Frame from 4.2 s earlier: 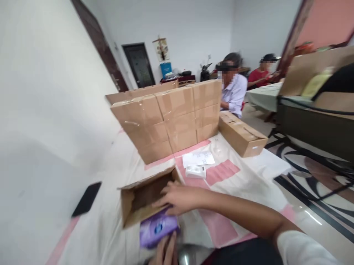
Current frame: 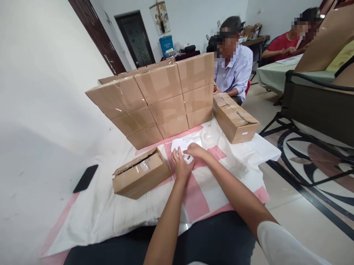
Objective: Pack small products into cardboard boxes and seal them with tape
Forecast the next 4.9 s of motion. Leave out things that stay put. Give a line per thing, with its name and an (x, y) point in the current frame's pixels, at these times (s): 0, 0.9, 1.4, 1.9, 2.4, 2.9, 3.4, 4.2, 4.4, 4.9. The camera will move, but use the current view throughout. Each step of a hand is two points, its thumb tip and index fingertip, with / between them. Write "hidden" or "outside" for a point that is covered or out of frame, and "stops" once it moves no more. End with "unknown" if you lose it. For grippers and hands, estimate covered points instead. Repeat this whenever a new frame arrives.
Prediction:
strip of clear tape: hidden hidden hidden hidden hidden (191, 156) (185, 155) (180, 162) (158, 178) (133, 164)
left hand: (192, 161)/(178, 148) (191, 161)/(178, 148) (191, 159)/(178, 148) (190, 159)/(178, 149) (191, 160)/(177, 148) (188, 161)/(174, 148) (187, 160)/(182, 154) (175, 162)/(179, 161) (142, 175)/(147, 169) (127, 159)/(129, 157)
right hand: (186, 154)/(190, 155) (192, 159)/(201, 156) (191, 156)/(203, 154) (201, 165)/(201, 160) (196, 165)/(202, 166) (192, 154)/(202, 154) (187, 154)/(198, 156) (179, 165)/(187, 166) (187, 154)/(192, 158) (175, 166)/(175, 159)

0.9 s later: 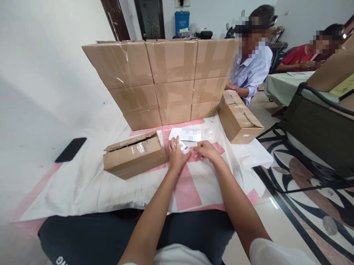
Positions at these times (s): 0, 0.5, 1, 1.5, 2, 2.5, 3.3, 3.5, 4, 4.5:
small cardboard box: (135, 155) (135, 155) (135, 155) (135, 155) (135, 155) (135, 155) (135, 155) (135, 155) (137, 155) (144, 157)
strip of clear tape: hidden hidden hidden hidden (190, 146) (186, 144) (180, 150) (158, 161) (129, 142) (139, 148)
left hand: (189, 151)/(178, 136) (189, 149)/(178, 136) (188, 149)/(178, 136) (188, 150)/(177, 135) (185, 151)/(174, 134) (186, 149)/(182, 142) (176, 149)/(179, 148) (142, 155)/(147, 149) (125, 136)/(126, 134) (122, 142)/(126, 138)
right hand: (191, 149)/(201, 148) (192, 146)/(204, 146) (198, 157)/(200, 152) (193, 156)/(199, 157) (192, 145)/(202, 146) (188, 143)/(199, 147) (180, 152)/(187, 154) (188, 143)/(192, 148) (173, 152)/(174, 146) (160, 165)/(157, 138)

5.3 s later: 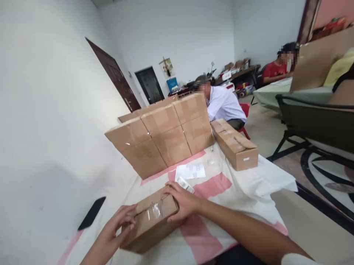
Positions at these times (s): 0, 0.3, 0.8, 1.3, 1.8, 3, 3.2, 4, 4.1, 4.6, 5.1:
small cardboard box: (150, 219) (154, 219) (153, 218) (150, 217) (150, 217) (151, 215) (152, 215) (152, 209) (151, 206) (140, 208) (140, 208)
white label sheet: (190, 172) (190, 172) (190, 172) (190, 172) (190, 172) (190, 172) (190, 172) (183, 163) (184, 162) (182, 163) (189, 176)
strip of clear tape: (141, 213) (145, 211) (143, 211) (145, 210) (146, 208) hidden hidden hidden hidden hidden hidden
left hand: (134, 225)/(136, 207) (140, 219)/(142, 205) (138, 216)/(143, 204) (139, 211)/(142, 199) (141, 208)/(144, 198) (137, 197)/(140, 199) (142, 203)/(144, 203) (146, 221)/(143, 194) (145, 218)/(140, 192) (177, 176)/(175, 167) (185, 166)/(189, 164)
right hand: (170, 227)/(161, 192) (171, 226)/(161, 194) (171, 225)/(162, 193) (171, 224)/(162, 193) (170, 223)/(162, 194) (174, 180)/(170, 171) (192, 169)/(194, 161) (190, 159)/(192, 155) (189, 158)/(192, 153) (187, 161)/(190, 157) (191, 165)/(190, 162)

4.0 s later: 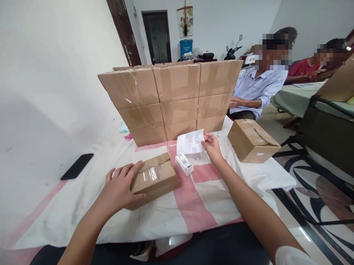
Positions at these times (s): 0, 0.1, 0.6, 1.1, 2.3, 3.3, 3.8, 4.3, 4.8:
small cardboard box: (152, 180) (150, 177) (138, 177) (138, 177) (138, 177) (138, 177) (142, 177) (146, 175) (146, 175)
white label sheet: (191, 142) (195, 141) (200, 143) (202, 160) (199, 145) (192, 147) stops
small white label sticker: hidden hidden hidden hidden hidden (195, 161) (195, 154) (179, 169) (173, 178)
left hand: (143, 191)/(142, 163) (141, 187)/(139, 160) (196, 156)/(194, 145) (210, 147)/(213, 145) (193, 141)/(196, 145) (195, 168)/(190, 171) (176, 162)/(168, 148) (171, 190)/(173, 162) (172, 190)/(173, 162)
right hand: (202, 140)/(204, 136) (203, 138)/(207, 134) (212, 141)/(216, 137) (217, 147)/(218, 143) (224, 137)/(225, 126) (193, 168)/(189, 164) (195, 157)/(193, 150) (181, 172)/(177, 162) (173, 181)/(174, 167)

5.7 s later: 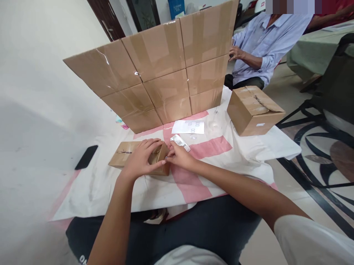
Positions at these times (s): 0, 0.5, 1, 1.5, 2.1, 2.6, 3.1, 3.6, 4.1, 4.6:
small cardboard box: (139, 158) (140, 159) (141, 159) (141, 158) (140, 158) (148, 162) (303, 171) (277, 134) (282, 128) (276, 118)
left hand: (165, 162)/(164, 145) (165, 162)/(166, 144) (165, 162)/(165, 144) (165, 161)/(165, 144) (162, 161)/(164, 145) (145, 169)/(146, 165) (202, 229)/(204, 231) (192, 218)/(194, 219) (192, 216)/(194, 216) (198, 216)/(200, 215)
right hand: (165, 160)/(168, 150) (165, 160)/(168, 150) (166, 158)/(170, 148) (166, 158)/(171, 151) (160, 173)/(161, 140) unknown

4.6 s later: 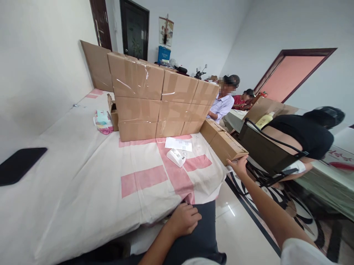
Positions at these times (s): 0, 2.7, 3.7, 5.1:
small cardboard box: (228, 148) (221, 145) stops
teal and pink wipes pack: (102, 118) (2, 122) (166, 154) (162, 164)
cardboard box with notched flaps: (113, 113) (56, 87) (164, 175) (161, 168)
left hand: (196, 222)/(199, 220) (31, 133)/outside (151, 168)/(168, 147) (149, 151)/(149, 137)
right hand: (226, 159)/(245, 157) (47, 113)/(32, 110) (179, 182)/(170, 174) (179, 161)/(180, 151)

